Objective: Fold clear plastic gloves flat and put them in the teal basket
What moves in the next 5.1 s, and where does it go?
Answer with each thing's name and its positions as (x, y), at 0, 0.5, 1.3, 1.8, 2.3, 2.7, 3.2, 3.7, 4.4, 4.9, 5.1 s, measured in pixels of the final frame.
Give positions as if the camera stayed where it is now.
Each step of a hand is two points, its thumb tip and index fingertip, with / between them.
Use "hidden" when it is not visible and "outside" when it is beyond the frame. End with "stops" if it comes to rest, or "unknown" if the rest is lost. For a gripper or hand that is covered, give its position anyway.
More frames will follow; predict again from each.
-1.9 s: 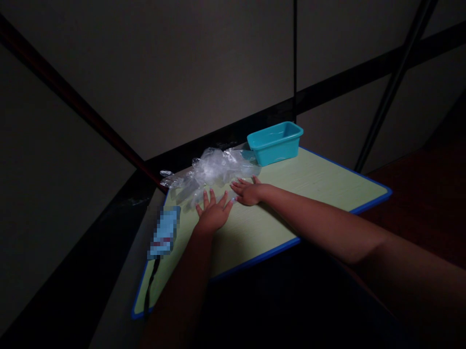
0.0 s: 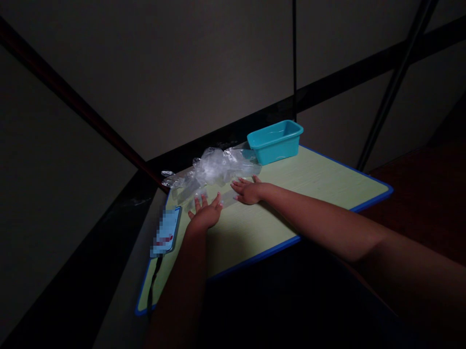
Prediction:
left hand: (221, 203)/(219, 194) (215, 204)/(213, 195) (233, 200)/(232, 190) (221, 200)/(214, 194) (230, 200)/(228, 191) (225, 199)/(220, 193) (224, 200)/(211, 194) unknown

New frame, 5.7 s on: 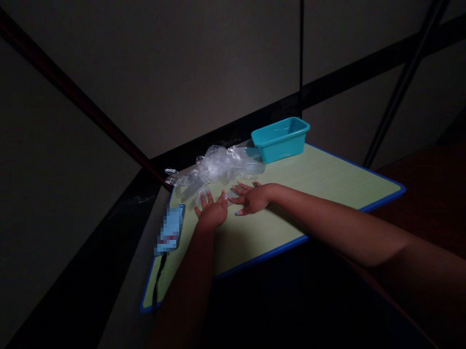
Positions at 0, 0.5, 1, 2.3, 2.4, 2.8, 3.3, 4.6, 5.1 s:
left hand: (226, 198)/(223, 191) (226, 200)/(223, 191) (226, 200)/(223, 191) (230, 200)/(225, 191) (230, 201)/(226, 192) (221, 200)/(218, 193) (229, 200)/(227, 190) (223, 199)/(215, 192) (216, 189)/(203, 177)
right hand: (238, 217)/(228, 199) (241, 219)/(239, 200) (244, 209)/(246, 198) (248, 193)/(241, 184) (249, 195)/(241, 184) (250, 196)/(242, 183) (248, 188)/(238, 182) (247, 195)/(242, 183) unknown

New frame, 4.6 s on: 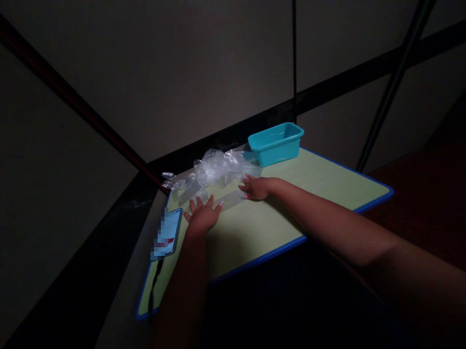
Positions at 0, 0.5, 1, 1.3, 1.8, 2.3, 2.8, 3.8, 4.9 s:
clear plastic glove: (230, 200) (230, 199) (231, 199) (232, 198) (236, 196) (235, 196) (233, 196) (221, 188) (229, 195)
left hand: (221, 203)/(212, 196) (213, 192)/(201, 181) (223, 202)/(210, 195) (225, 200)/(213, 188) (235, 204)/(229, 189) (237, 206)/(229, 191) (236, 205)/(229, 191) (210, 185)/(218, 178) (219, 187)/(234, 186)

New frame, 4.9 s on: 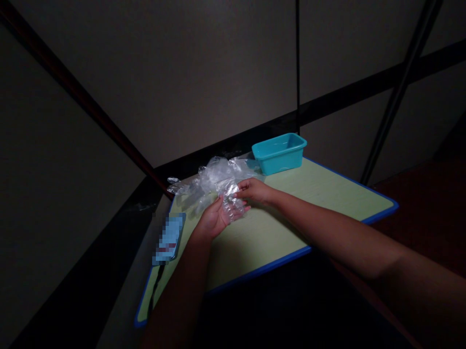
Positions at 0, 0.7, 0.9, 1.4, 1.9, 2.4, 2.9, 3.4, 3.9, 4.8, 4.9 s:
clear plastic glove: (232, 203) (231, 201) (234, 202) (234, 205) (233, 205) (234, 208) (239, 211) (241, 217) (240, 209) (247, 206) (247, 206)
left hand: (223, 194)/(237, 194) (225, 197)/(228, 194) (227, 199)/(228, 195) (229, 200)/(226, 195) (227, 199)/(223, 194) (227, 200)/(223, 196) (234, 206)/(234, 201) (237, 214)/(238, 209) (224, 201)/(222, 198) (244, 212)/(245, 201) (242, 211)/(245, 201)
right hand: (233, 198)/(237, 197) (235, 194)/(237, 194) (235, 194)/(238, 194) (234, 196)/(236, 191) (233, 194)/(234, 190) (232, 195)/(236, 194) (237, 189)/(241, 194) (240, 196)/(247, 199) (247, 195)/(250, 199) (243, 198)/(248, 196) (242, 197)/(248, 196)

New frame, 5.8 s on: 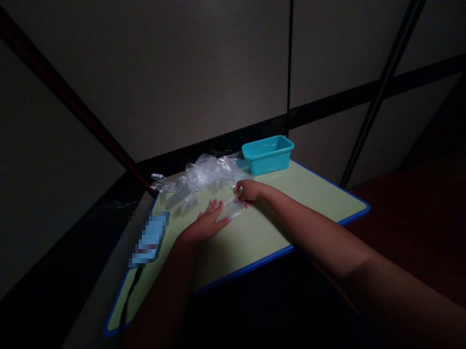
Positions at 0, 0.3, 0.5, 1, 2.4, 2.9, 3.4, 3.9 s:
left hand: (228, 218)/(224, 204) (230, 213)/(227, 199) (228, 210)/(226, 199) (228, 213)/(225, 200) (233, 213)/(225, 198) (237, 213)/(226, 199) (243, 214)/(230, 198) (243, 208)/(235, 196)
right hand: (238, 202)/(234, 194) (236, 203)/(234, 194) (236, 208)/(234, 196) (240, 212)/(233, 194) (239, 206)/(233, 197) (234, 197)/(235, 193) (235, 200)/(233, 193) (239, 203)/(234, 194)

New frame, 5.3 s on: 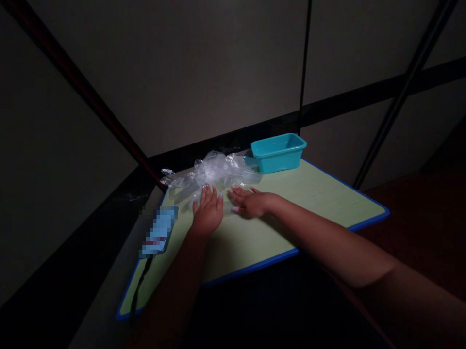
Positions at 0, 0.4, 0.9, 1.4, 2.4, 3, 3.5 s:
clear plastic glove: (229, 207) (232, 208) (229, 206) (239, 201) (239, 203) (236, 200) (231, 199)
left hand: (220, 197)/(215, 188) (232, 206)/(229, 198) (220, 198)/(208, 190) (241, 208)/(232, 192) (244, 209)/(231, 196) unknown
right hand: (235, 211)/(229, 194) (232, 214)/(229, 196) (232, 214)/(227, 198) (247, 190)/(248, 186) (240, 196)/(241, 190) (235, 194)/(236, 185) (227, 193)/(229, 185)

